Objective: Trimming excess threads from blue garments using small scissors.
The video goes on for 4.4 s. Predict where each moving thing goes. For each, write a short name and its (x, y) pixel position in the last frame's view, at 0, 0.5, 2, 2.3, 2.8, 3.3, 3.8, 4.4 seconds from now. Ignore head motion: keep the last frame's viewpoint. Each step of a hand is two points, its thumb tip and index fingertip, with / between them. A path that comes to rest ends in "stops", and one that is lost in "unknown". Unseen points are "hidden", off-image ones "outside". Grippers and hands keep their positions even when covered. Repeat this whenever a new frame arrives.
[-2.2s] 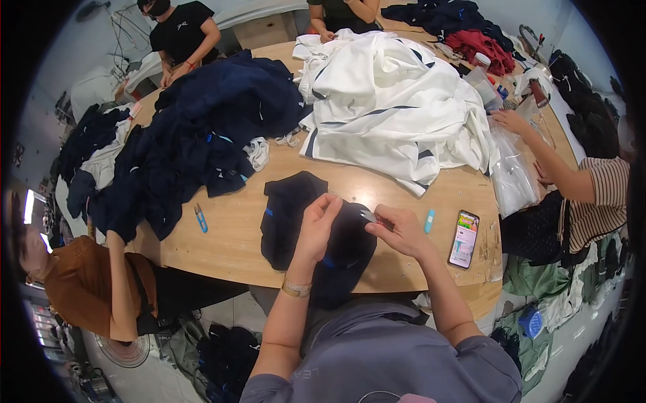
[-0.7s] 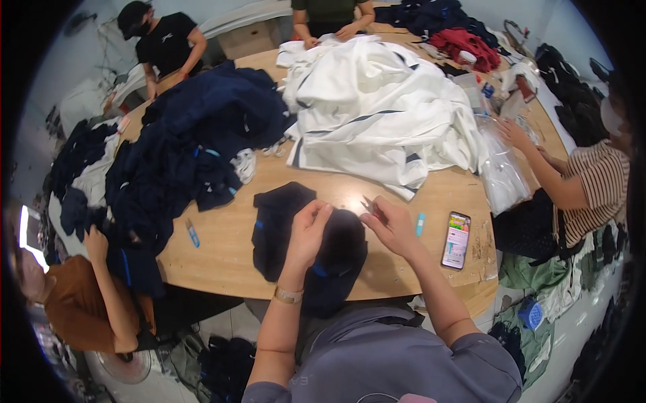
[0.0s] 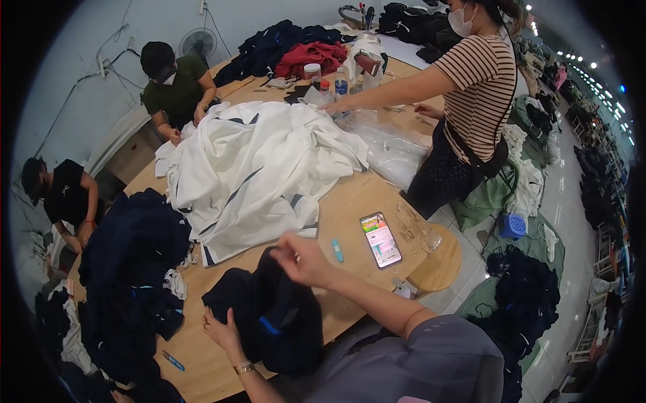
navy garment with blue tape: (268, 310) (257, 305) (252, 293) stops
red-handled thread snips: (293, 254) (321, 213) hidden hidden hidden hidden hidden hidden
left hand: (222, 308)/(209, 309) (155, 345)/(156, 346) unknown
right hand: (273, 255)/(285, 251) (307, 214)/(319, 212) outside outside outside outside outside outside

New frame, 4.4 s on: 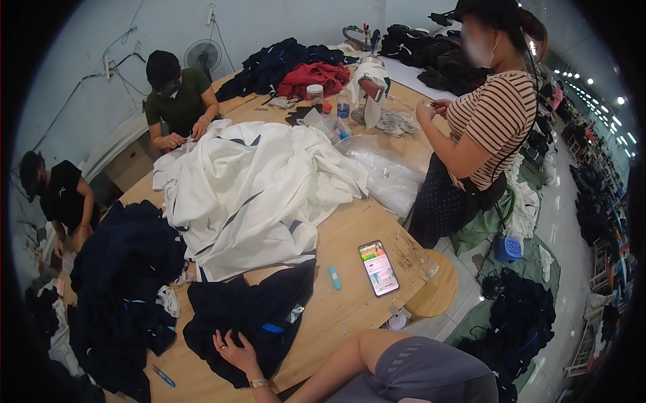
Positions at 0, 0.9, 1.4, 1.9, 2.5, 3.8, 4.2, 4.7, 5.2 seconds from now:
navy garment with blue tape: (246, 316) (246, 316) (239, 328) (239, 342) (244, 335) (258, 331) (257, 328) (256, 331) (253, 334)
red-handled thread snips: hidden (293, 277) (241, 275) (303, 349) hidden (279, 331) (281, 340) (280, 334) (276, 333)
left hand: (237, 336)/(229, 333) (220, 335)/(206, 340) (205, 358)/(193, 359) (229, 343)/(219, 341) (279, 347)/(276, 344) (226, 349)/(240, 341) (248, 350)/(256, 349) (249, 354)/(261, 344) (224, 358)/(237, 352)
right hand: outside (287, 290)/(297, 286) (235, 286)/(241, 278) (299, 351)/(300, 347) (265, 328)/(268, 333) (258, 333)/(275, 335) (265, 342)/(280, 341) (263, 344)/(278, 339) (263, 348)/(272, 336)

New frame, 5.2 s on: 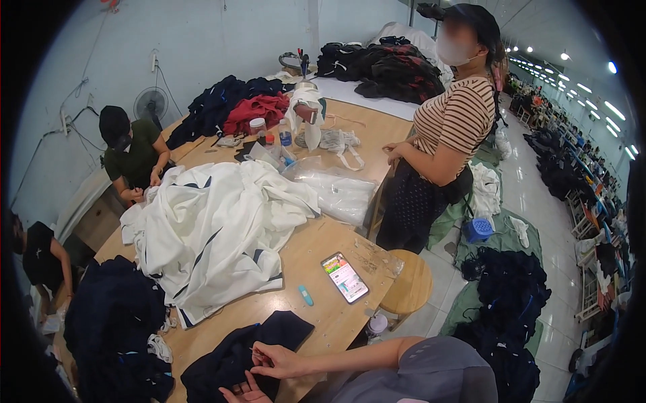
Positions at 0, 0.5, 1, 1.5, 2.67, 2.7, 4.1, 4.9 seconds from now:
navy garment with blue tape: (237, 358) (236, 359) (235, 361) (250, 352) (278, 350) stops
red-handled thread snips: (261, 356) (264, 355) (272, 352) (278, 338) hidden hidden hidden hidden
left hand: (219, 388)/(230, 379) (238, 382)/(246, 375) (217, 389)/(229, 390) (199, 390)/(209, 385) (451, 324)/(450, 346) (478, 320)/(473, 349) (464, 353)/(469, 365) (439, 330)/(457, 382)
right hand: (252, 373)/(259, 360) (254, 371)/(264, 360) (259, 366)/(271, 356) (274, 348)/(280, 338) unknown

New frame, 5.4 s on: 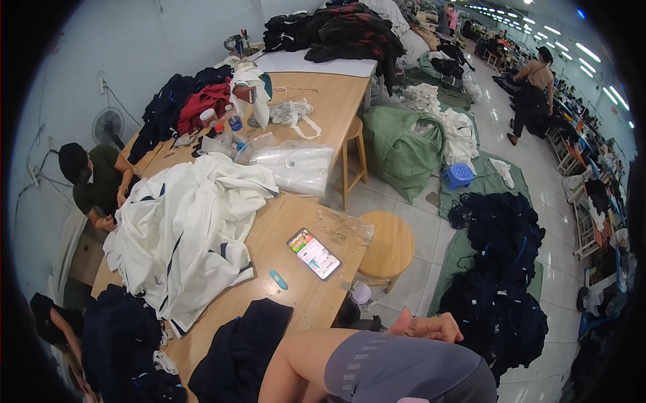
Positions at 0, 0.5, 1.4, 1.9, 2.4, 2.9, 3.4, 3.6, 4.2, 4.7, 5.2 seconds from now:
navy garment with blue tape: (240, 353) (240, 353) (240, 353) (231, 383) (227, 390) outside outside outside outside outside outside
red-handled thread snips: hidden hidden hidden (267, 288) (253, 330) (233, 327) (244, 330) (247, 338) (234, 340) (225, 355) (226, 359)
left hand: (397, 307)/(449, 355) (397, 302)/(450, 355) (396, 312)/(425, 327) (290, 399)/(300, 391) (275, 364)/(278, 359) (212, 388)/(220, 377) (229, 384)/(231, 367) (230, 382)/(232, 366) (206, 397)/(207, 389) (219, 398)/(214, 381) (224, 383)/(219, 378)
right hand: outside outside outside (259, 302)/(270, 308) (254, 348)/(263, 337) (226, 340)/(239, 340) (239, 346)/(248, 342) (244, 353)/(248, 347) (238, 358)/(239, 353) (220, 369)/(222, 366) (231, 366)/(229, 357)

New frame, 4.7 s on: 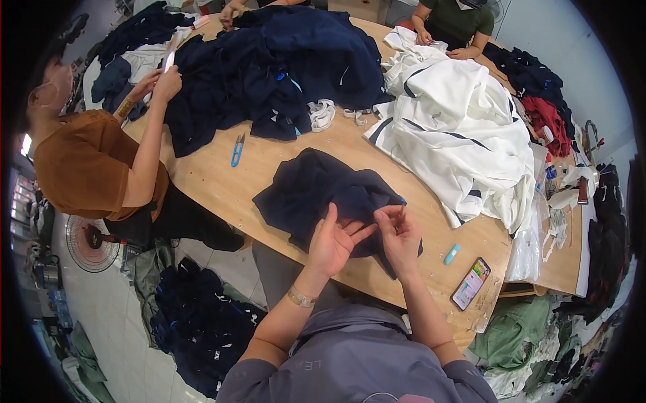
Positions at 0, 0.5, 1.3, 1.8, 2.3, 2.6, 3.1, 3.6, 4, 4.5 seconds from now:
red-handled thread snips: (400, 221) (389, 217) (376, 224) (389, 219) (373, 223) (382, 220) (384, 229) (379, 223) stops
left hand: (328, 205)/(354, 201) (359, 217)/(364, 209) (361, 226)/(362, 213) (361, 224)/(364, 209) (361, 227)/(362, 212) (361, 224)/(361, 209) (363, 226)/(362, 211) (352, 216)/(352, 210) (358, 220)/(358, 207) (367, 225)/(368, 211)
right hand: (378, 212)/(379, 212) (384, 225)/(389, 219) (372, 233)/(382, 221) (380, 229)/(389, 224) (368, 234)/(382, 228) (376, 228)/(386, 226) (369, 223)/(374, 212) (373, 230)/(384, 224) (369, 228)/(381, 225) (375, 225)/(381, 204)

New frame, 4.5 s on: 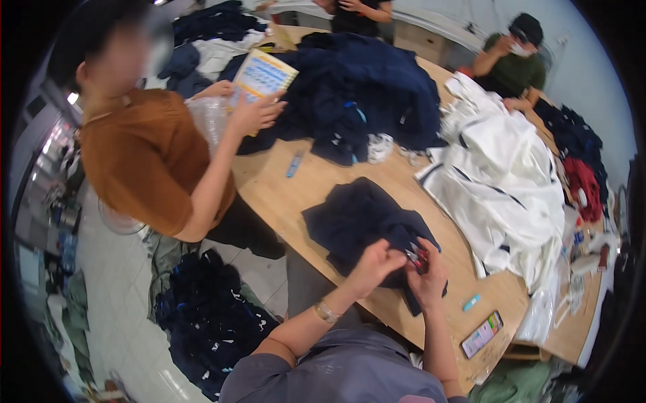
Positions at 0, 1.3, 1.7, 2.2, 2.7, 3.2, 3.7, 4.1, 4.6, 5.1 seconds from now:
navy garment with blue tape: (371, 234) (375, 234) (374, 233) (372, 235) (369, 238) (364, 238) (366, 239) (374, 241) (413, 224) (418, 220)
red-handled thread snips: (417, 257) (434, 254) (419, 261) (421, 262) (436, 258) (451, 247) (449, 259) (475, 269) (484, 274) (477, 269)
left hand: (404, 258)/(407, 246) (397, 244)/(394, 240) (396, 242)/(394, 237) (396, 238)/(393, 237) (404, 239)/(400, 241) (412, 253)/(405, 248) (419, 281)/(408, 278) (409, 293)/(405, 272) (505, 84)/(502, 103) (434, 247)/(446, 251)
right hand: (410, 260)/(420, 241) (429, 257)/(432, 258) (409, 266)/(422, 265) (410, 267)/(424, 266) (427, 257)/(435, 257) (424, 257)/(440, 257) (426, 261)/(442, 264) (460, 260)/(466, 271) (476, 262)/(478, 276) (467, 260)/(470, 274)

